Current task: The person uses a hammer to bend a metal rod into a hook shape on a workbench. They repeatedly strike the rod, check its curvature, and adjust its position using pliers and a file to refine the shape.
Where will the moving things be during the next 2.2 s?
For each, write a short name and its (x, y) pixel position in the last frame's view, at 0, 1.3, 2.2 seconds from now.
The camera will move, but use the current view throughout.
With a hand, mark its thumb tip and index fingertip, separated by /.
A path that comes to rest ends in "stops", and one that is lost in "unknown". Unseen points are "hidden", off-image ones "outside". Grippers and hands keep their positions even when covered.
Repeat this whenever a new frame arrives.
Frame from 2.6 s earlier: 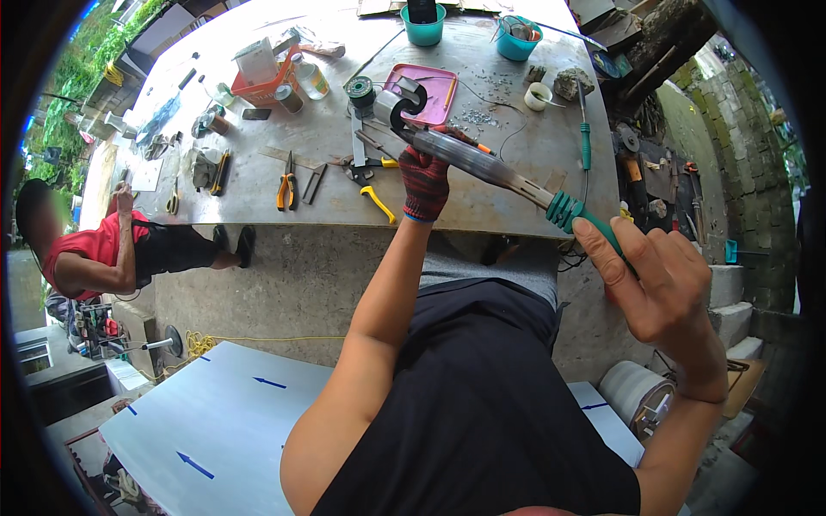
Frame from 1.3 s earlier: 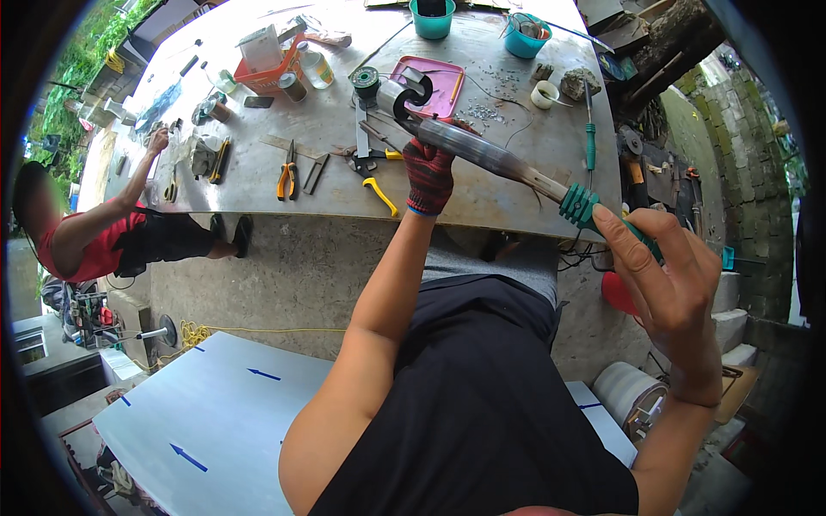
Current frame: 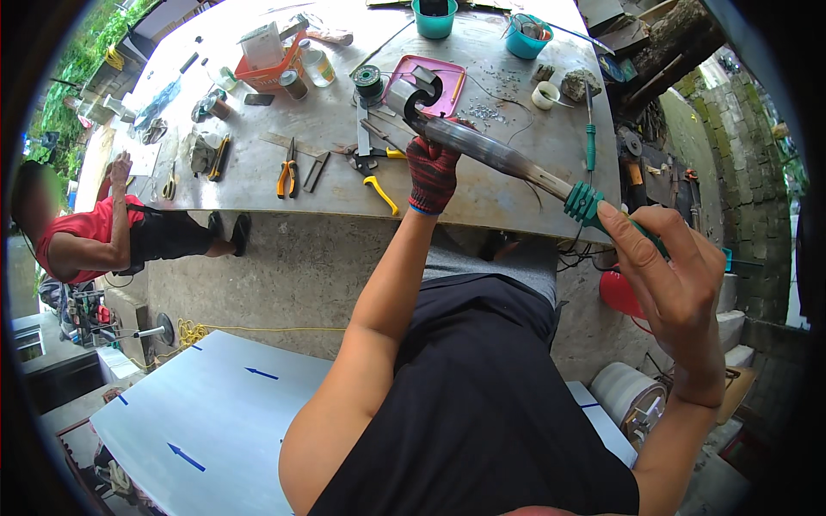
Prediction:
large soldering iron with green handle: hidden (596, 157) (639, 130)
S-shaped metal piece: (416, 94) (402, 95) (435, 135)
metal gripping pliers: (425, 135) (419, 133) (442, 175)
left hand: (460, 139)/(460, 127) (454, 141)/(465, 136) (463, 183)/(471, 191)

